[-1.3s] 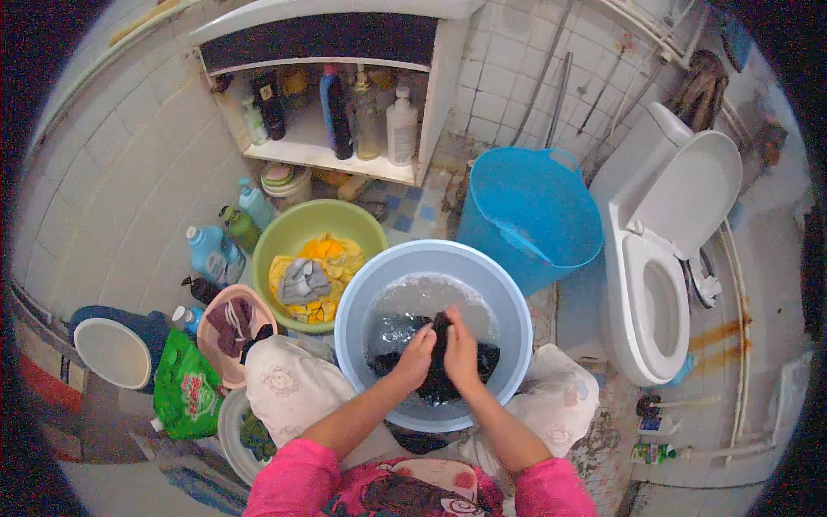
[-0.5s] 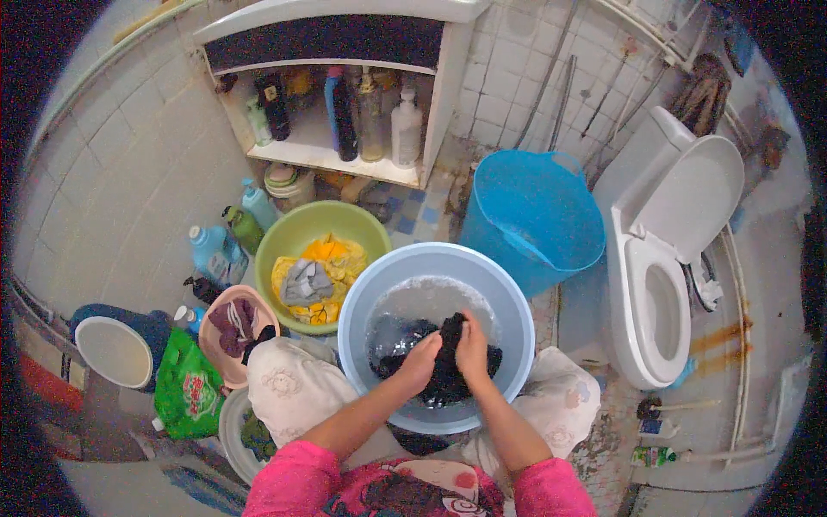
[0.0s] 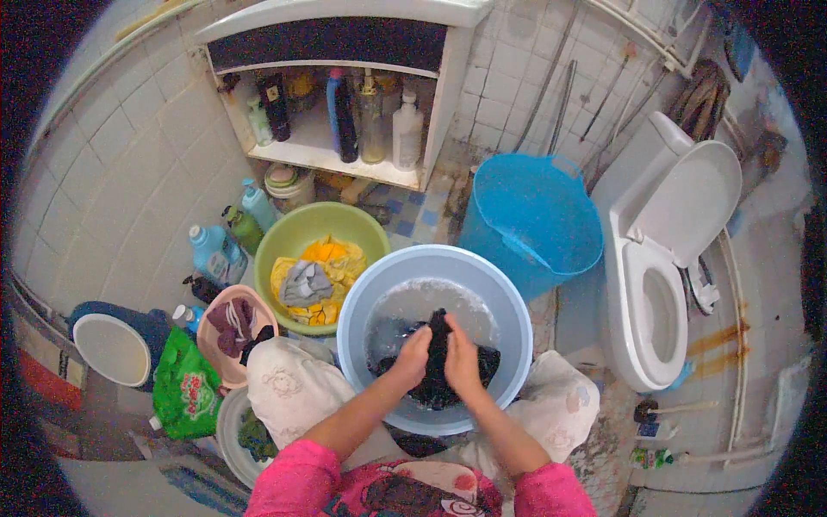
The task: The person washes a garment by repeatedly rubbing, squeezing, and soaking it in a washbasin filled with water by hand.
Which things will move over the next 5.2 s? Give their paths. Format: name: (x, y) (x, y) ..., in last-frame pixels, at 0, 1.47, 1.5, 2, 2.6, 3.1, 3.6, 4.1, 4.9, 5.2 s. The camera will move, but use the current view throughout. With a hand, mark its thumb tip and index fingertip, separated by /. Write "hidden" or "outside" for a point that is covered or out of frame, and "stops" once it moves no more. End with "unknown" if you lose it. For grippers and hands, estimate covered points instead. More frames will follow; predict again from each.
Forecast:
black garment: (437, 363) (434, 362) (435, 362) (438, 362) (418, 332) (444, 354) (425, 349) (428, 347) (431, 349) (414, 338)
left hand: (429, 331)/(438, 330) (419, 323)/(429, 323) (425, 327)/(433, 327) (454, 345)/(428, 310) (387, 288)/(363, 275) (438, 363)/(432, 320) (418, 312)/(423, 317) (418, 317)/(426, 310) (409, 307)/(411, 312) (387, 287)/(390, 293)
right hand: (453, 337)/(450, 319) (449, 340)/(446, 319) (461, 332)/(458, 313) (451, 320)/(455, 301) (454, 345)/(457, 330) (457, 353)/(457, 330) (439, 351)/(447, 322) (428, 351)/(428, 322) (447, 339)/(454, 311) (434, 371)/(445, 341)

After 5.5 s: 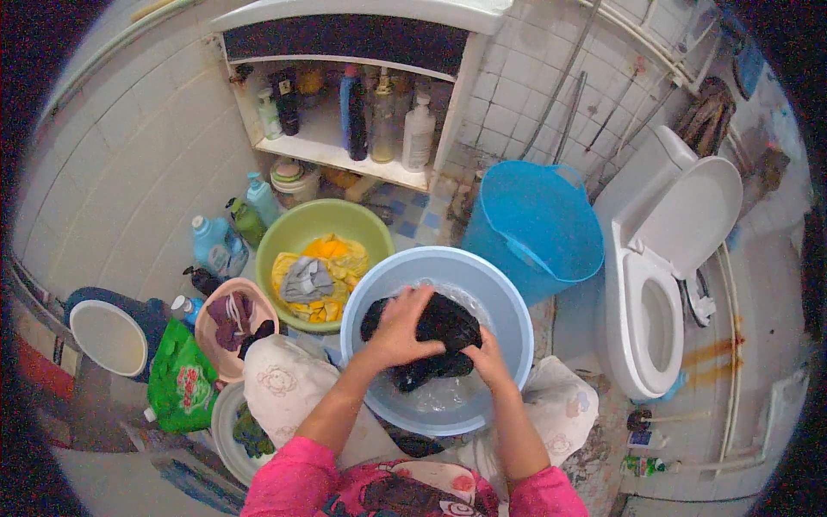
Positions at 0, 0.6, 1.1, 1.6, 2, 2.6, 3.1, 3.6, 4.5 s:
black garment: (433, 336) (419, 352) (438, 354) (457, 324) (466, 314) (449, 311) (466, 286) (464, 293) (461, 302)
left hand: (434, 341)/(423, 289) (420, 310)/(425, 311) (437, 323)/(439, 317) (456, 352)/(438, 286) (447, 333)/(442, 284) (457, 309)/(446, 270) (465, 333)/(448, 266) (457, 315)/(452, 276) (455, 322)/(450, 276)
right hand: (460, 349)/(460, 325) (447, 343)/(440, 320) (450, 345)/(457, 313) (479, 308)/(478, 295) (499, 298)/(488, 289) (443, 329)/(469, 275) (460, 294)/(473, 276) (459, 301)/(487, 266) (469, 286)/(470, 287)

